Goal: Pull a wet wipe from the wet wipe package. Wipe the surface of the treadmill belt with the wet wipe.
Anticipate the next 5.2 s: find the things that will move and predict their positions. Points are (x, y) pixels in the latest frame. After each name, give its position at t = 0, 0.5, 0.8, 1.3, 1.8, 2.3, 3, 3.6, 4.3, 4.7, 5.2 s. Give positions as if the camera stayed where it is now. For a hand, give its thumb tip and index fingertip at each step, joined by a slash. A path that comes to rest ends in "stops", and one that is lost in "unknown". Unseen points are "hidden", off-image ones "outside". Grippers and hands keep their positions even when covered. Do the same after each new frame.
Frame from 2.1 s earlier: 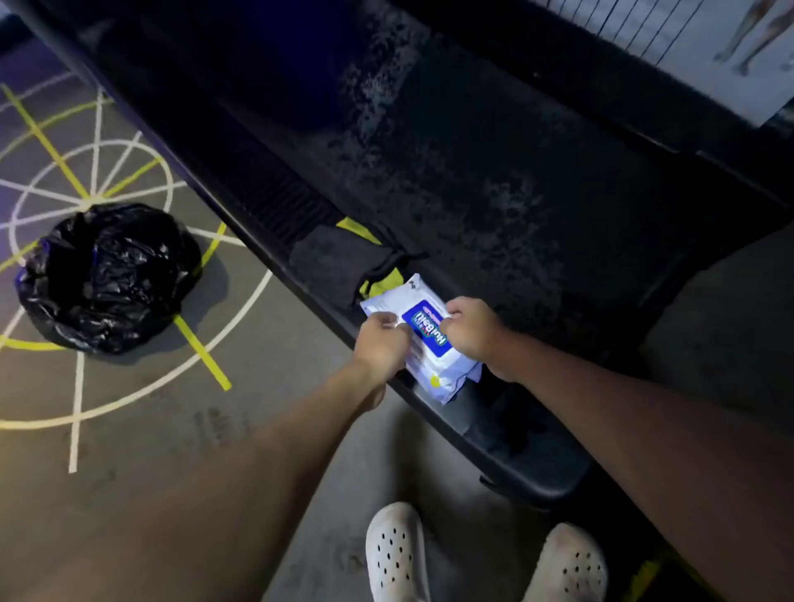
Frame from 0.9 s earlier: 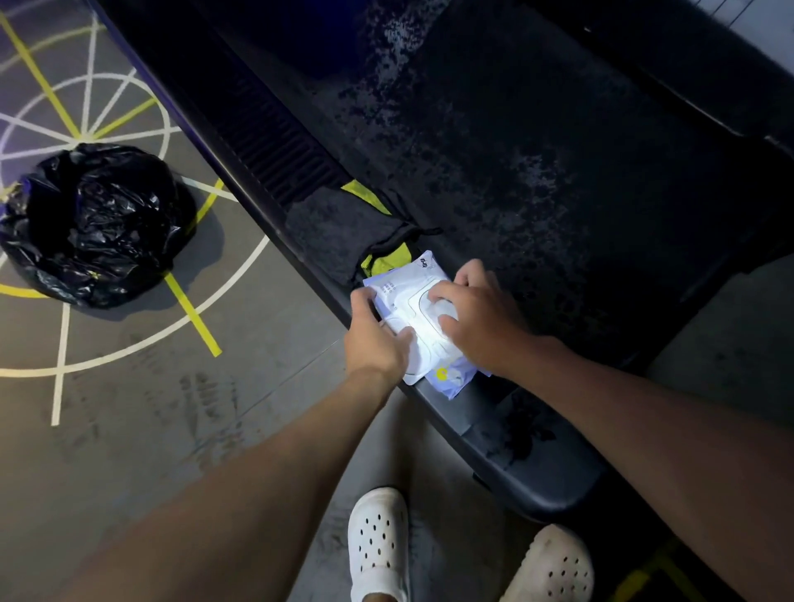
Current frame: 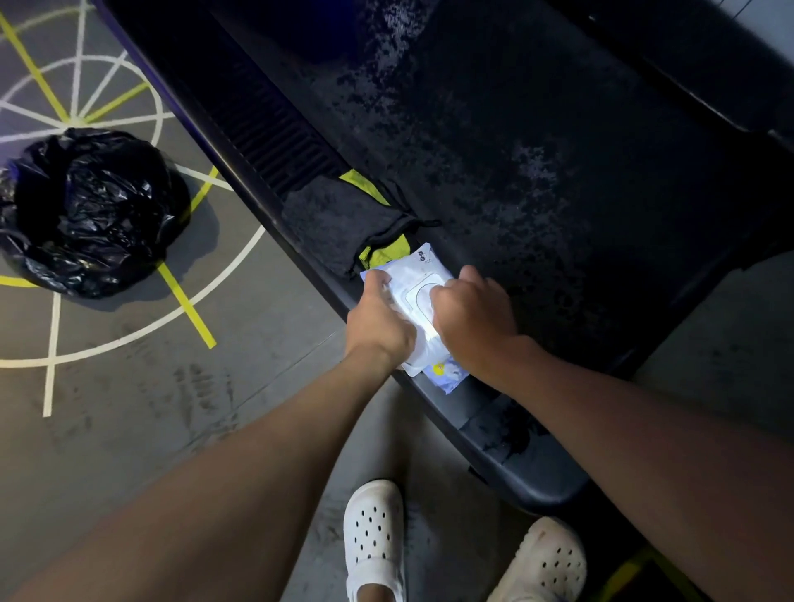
white and blue wet wipe package: (419, 315) (419, 317) (429, 320) (432, 316) (420, 317) (428, 317) (430, 315) (442, 308) (572, 233) (572, 233) hidden
white wet wipe: hidden (430, 307) (451, 268) (482, 339) hidden hidden hidden hidden outside hidden hidden
left hand: (394, 320)/(391, 279) (392, 317)/(390, 285) (399, 319)/(393, 286) (403, 317)/(399, 293) (401, 325)/(396, 305) (418, 281)/(422, 278) (428, 353)/(444, 291) (450, 311)/(447, 294) unknown
right hand: (464, 352)/(454, 334) (445, 304)/(455, 298) (481, 257)/(479, 251) (491, 312)/(485, 301) (453, 353)/(420, 295) (448, 311)/(459, 317) (469, 330)/(453, 302) (485, 327)/(480, 297) unknown

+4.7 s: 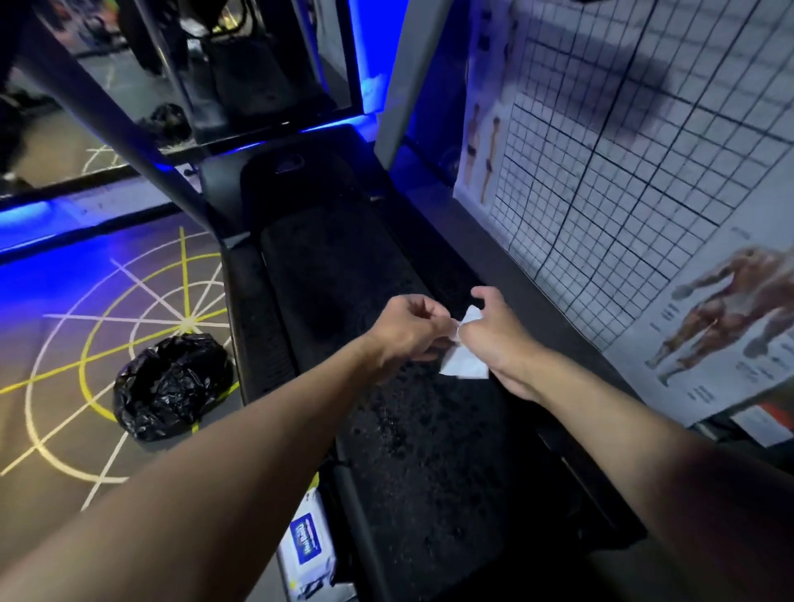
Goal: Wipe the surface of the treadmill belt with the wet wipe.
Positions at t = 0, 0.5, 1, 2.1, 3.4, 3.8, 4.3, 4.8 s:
white wet wipe: (464, 349) (379, 222) (297, 153) (318, 188) (307, 192) (261, 207) (279, 208) (335, 191)
left hand: (456, 326)/(450, 323) (368, 215)/(365, 206) (271, 145)/(271, 132) (295, 202)/(286, 199) (295, 238)/(274, 222) (296, 239)/(279, 226) (294, 238)/(276, 222) (316, 230)/(315, 209)
right hand: (448, 326)/(470, 283) (360, 209)/(380, 184) (285, 133)/(287, 128) (320, 182)/(316, 181) (299, 204)/(302, 193) (264, 224)/(256, 210) (278, 220)/(276, 211) (330, 205)/(335, 193)

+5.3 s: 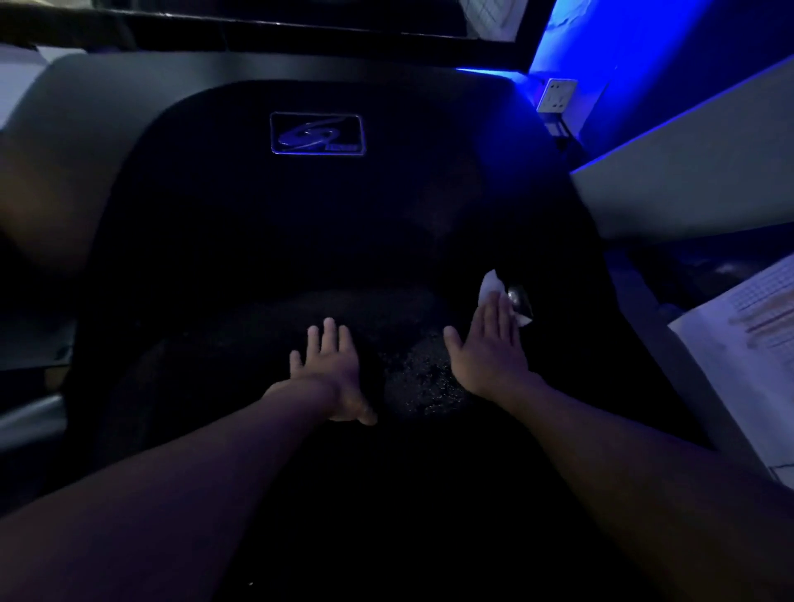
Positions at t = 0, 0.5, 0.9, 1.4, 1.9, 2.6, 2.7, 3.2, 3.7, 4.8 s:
white wet wipe: (499, 298) (428, 297) (441, 314) (426, 304) (388, 296) (319, 315) (309, 319) (259, 327) (209, 340) (147, 350)
left hand: (371, 424)/(346, 323) (301, 448)/(262, 346) (298, 443)/(263, 345) (297, 447)/(264, 344) (272, 467)/(264, 347) (257, 460)/(210, 363) (258, 459)/(207, 364) (193, 488)/(190, 375) (187, 469)/(160, 411) (211, 520)/(148, 426)
right hand: (447, 329)/(488, 299) (421, 322)/(412, 295) (402, 338)/(401, 302) (391, 330)/(399, 296) (370, 329)/(374, 292) (299, 357)/(302, 310) (295, 359)/(292, 312) (241, 369)/(241, 320) (188, 386)/(191, 342) (166, 382)/(139, 362)

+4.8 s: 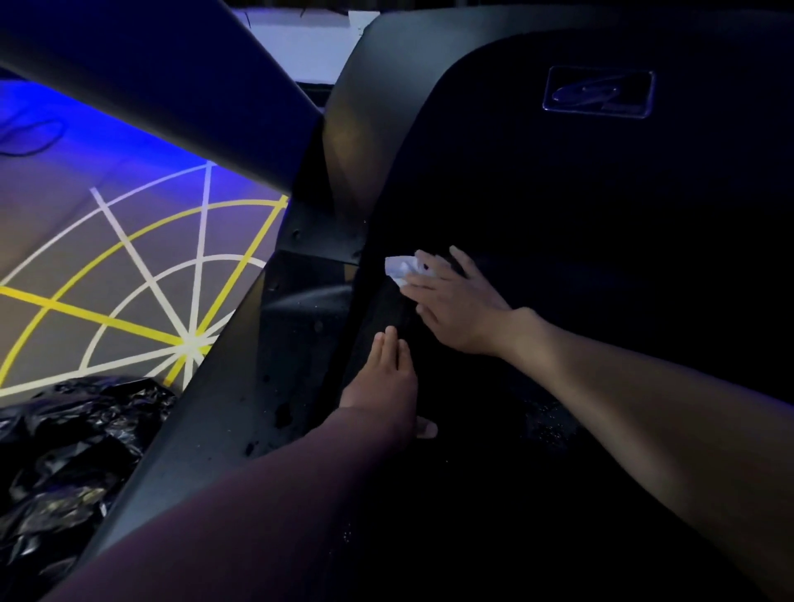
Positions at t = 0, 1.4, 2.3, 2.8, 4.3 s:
white wet wipe: (411, 269) (435, 284) (475, 289) (475, 314) (584, 308)
left hand: (433, 422)/(399, 330) (433, 422)/(392, 346) (424, 415)/(408, 334) (478, 420)/(412, 333) (509, 425)/(489, 354)
right hand: (420, 299)/(400, 278) (441, 318)/(431, 280) (455, 329)/(460, 288) (468, 353)/(465, 306) (562, 350)/(561, 308)

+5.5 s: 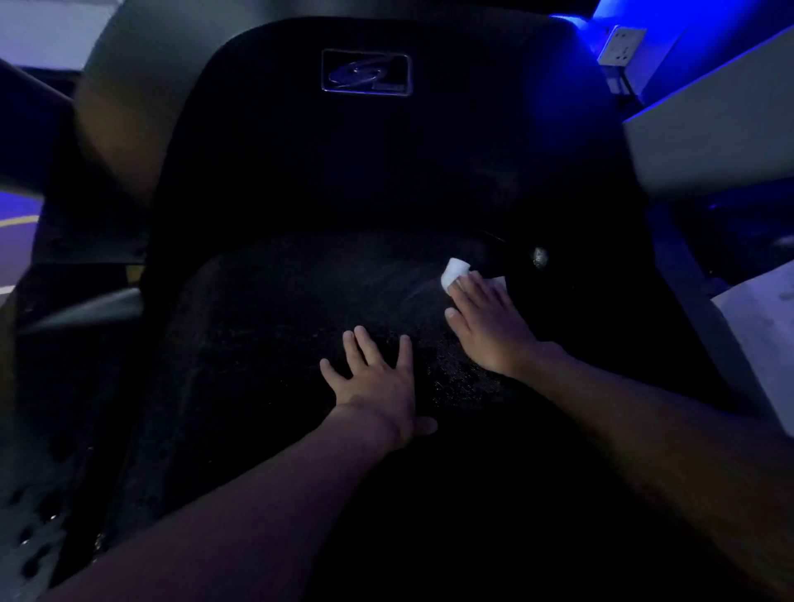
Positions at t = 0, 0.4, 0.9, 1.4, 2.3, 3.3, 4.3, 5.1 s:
white wet wipe: (468, 279) (480, 294) (527, 300) (505, 318) (433, 337) (403, 312) (274, 355) (218, 360)
left hand: (434, 423)/(402, 331) (428, 418)/(410, 338) (422, 412)/(413, 343) (432, 420)/(412, 349) (392, 456)/(338, 360) (319, 450)/(257, 367) (257, 478)/(183, 397) (242, 486)/(174, 400)
right hand: (446, 311)/(449, 283) (454, 333)/(459, 298) (483, 322)/(504, 298) (473, 350)/(485, 318) (417, 381)/(421, 340) (370, 351)/(384, 311) (285, 401)/(274, 344) (223, 404)/(210, 351)

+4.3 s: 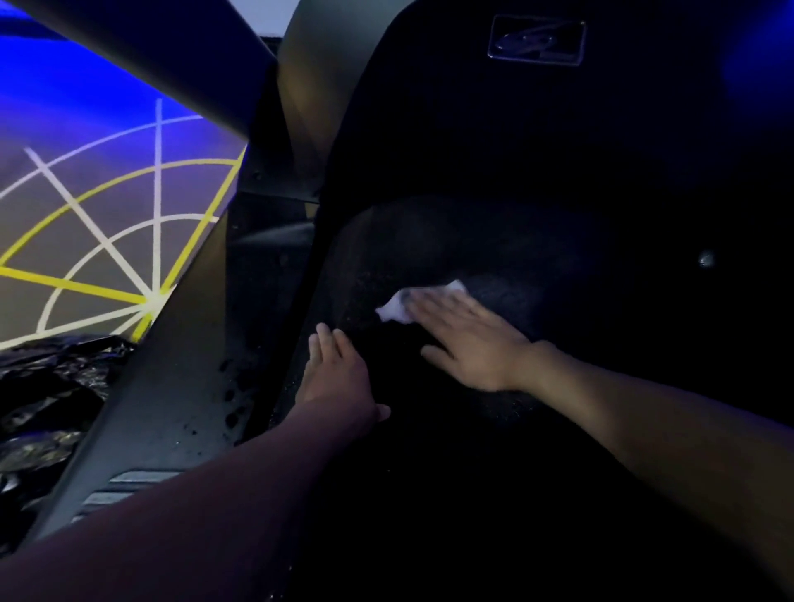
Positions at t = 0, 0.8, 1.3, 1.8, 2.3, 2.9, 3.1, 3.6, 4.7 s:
white wet wipe: (416, 302) (368, 296) (341, 278) (323, 297) (332, 311) (345, 303) (376, 284) (365, 329) (398, 345)
left hand: (389, 403)/(338, 321) (375, 407)/(331, 322) (378, 402)/(317, 340) (388, 438)/(325, 338) (387, 442)/(324, 345) (389, 435)/(324, 347) (388, 434)/(333, 351) (409, 439)/(330, 354) (407, 433)/(343, 354)
right hand: (421, 343)/(416, 292) (369, 334)/(361, 287) (337, 317)/(335, 271) (310, 335)/(309, 305) (328, 352)/(325, 311) (354, 332)/(349, 292) (373, 318)/(372, 276) (374, 362)/(363, 317) (399, 389)/(389, 339)

